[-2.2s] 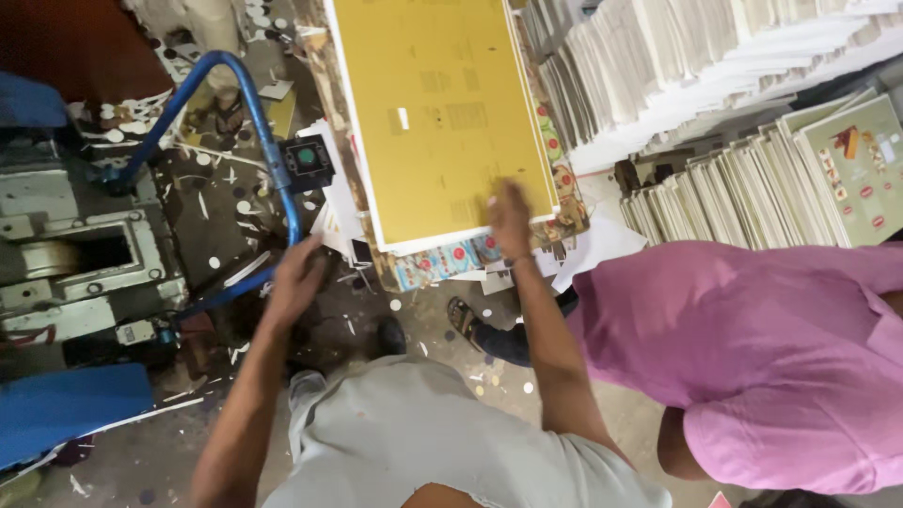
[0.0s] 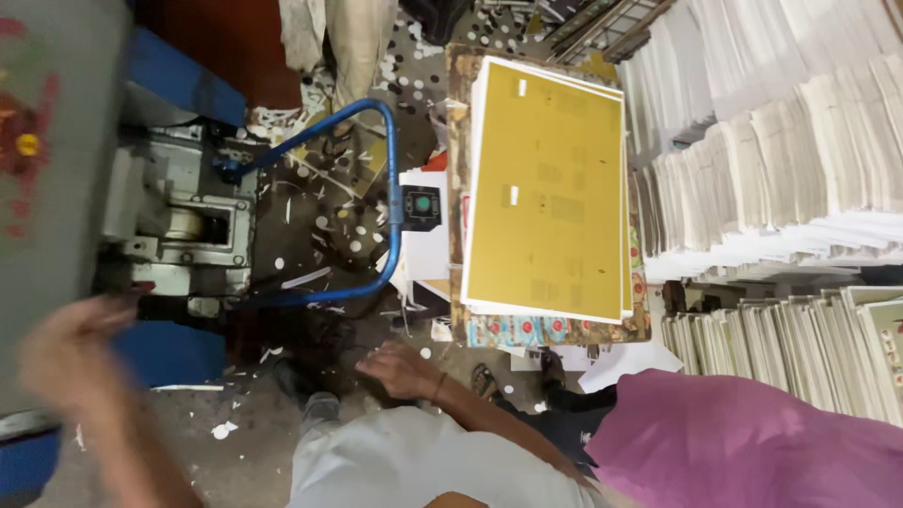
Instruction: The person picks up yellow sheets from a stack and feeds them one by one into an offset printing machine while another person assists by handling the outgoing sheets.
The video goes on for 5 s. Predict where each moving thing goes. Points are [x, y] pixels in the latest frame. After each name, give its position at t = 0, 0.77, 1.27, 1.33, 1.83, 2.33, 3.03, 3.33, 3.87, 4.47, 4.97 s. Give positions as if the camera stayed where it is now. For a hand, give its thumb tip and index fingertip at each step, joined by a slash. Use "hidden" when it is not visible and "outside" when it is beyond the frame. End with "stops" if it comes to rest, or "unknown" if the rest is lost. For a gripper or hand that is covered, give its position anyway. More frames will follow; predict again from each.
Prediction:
yellow printed sheet: [547, 195] [565, 190] [335, 121] [233, 129] outside outside outside outside outside hidden hidden
yellow printed sheet: hidden hidden [520, 229] [520, 229] [520, 229] [520, 229] [481, 200] [511, 202] [260, 146] outside outside
left hand: [159, 309]/[159, 302] [480, 249]/[476, 244] [239, 288]/[242, 241] [181, 278]/[173, 239] outside outside [387, 275]/[393, 272] [461, 281]/[460, 240] [128, 282]/[122, 256] outside [143, 312]/[153, 308]
right hand: [388, 372]/[373, 364] [511, 307]/[526, 277] [445, 291]/[451, 262] [416, 280]/[409, 250] [230, 312]/[214, 308] [396, 348]/[379, 340] [532, 339]/[530, 323] [500, 344]/[520, 311] [368, 288]/[348, 262] [291, 319]/[283, 313] [408, 352]/[399, 327]

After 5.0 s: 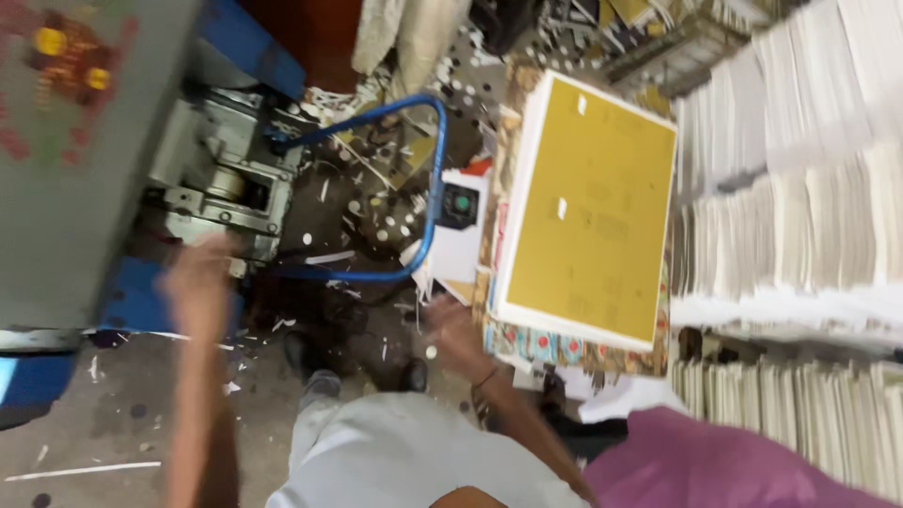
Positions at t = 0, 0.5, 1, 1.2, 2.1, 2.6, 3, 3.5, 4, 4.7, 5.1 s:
yellow printed sheet: [593, 212] [593, 212] [609, 204] [593, 199] [570, 191] [576, 185] [580, 206] [499, 185] [108, 127] hidden hidden
left hand: [216, 251]/[224, 248] [501, 290]/[483, 259] [533, 270]/[528, 255] [514, 270]/[504, 259] [490, 292]/[480, 269] [489, 276]/[467, 245] [490, 233]/[478, 199] [433, 225]/[438, 178] [42, 237]/[38, 223] outside [429, 257]/[422, 231]
right hand: [439, 334]/[434, 308] [508, 313]/[536, 282] [541, 314]/[565, 289] [546, 313]/[562, 290] [623, 298]/[642, 302] [572, 286]/[599, 262] [579, 296]/[586, 275] [516, 289]/[531, 266] [263, 247]/[235, 222] [398, 326]/[384, 321] [535, 288]/[535, 273]

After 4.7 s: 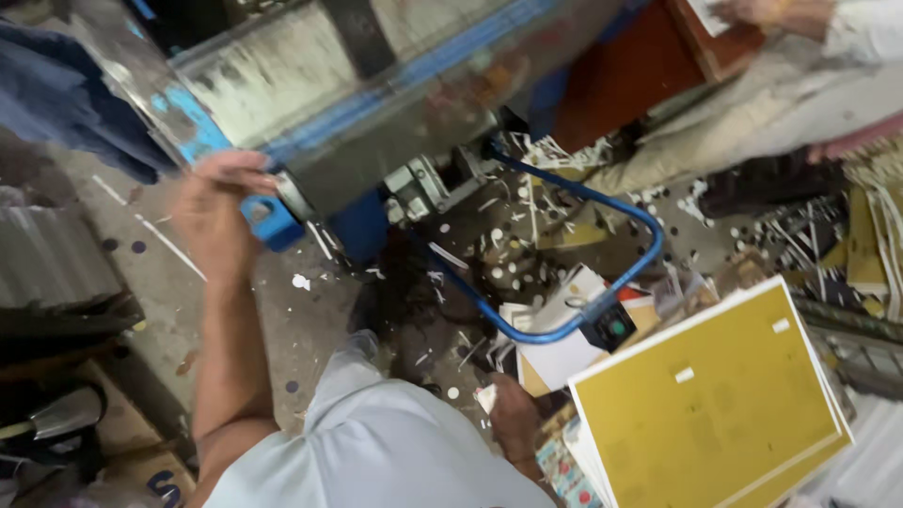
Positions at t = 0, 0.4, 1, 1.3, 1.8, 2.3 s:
yellow printed sheet: [705, 402] [714, 404] [717, 394] [828, 386] [481, 100] outside
yellow printed sheet: hidden hidden hidden [681, 426] [681, 426] [672, 361]
left hand: [244, 174]/[259, 164] [563, 360]/[575, 335] [653, 404]/[685, 402] [628, 350]/[687, 344] [347, 115]/[353, 110] [218, 24]/[222, 14]
right hand: [502, 392]/[495, 377] [633, 476]/[644, 464] [594, 462]/[632, 461] [607, 464]/[661, 460] [472, 249]/[468, 216] [541, 385]/[582, 372]

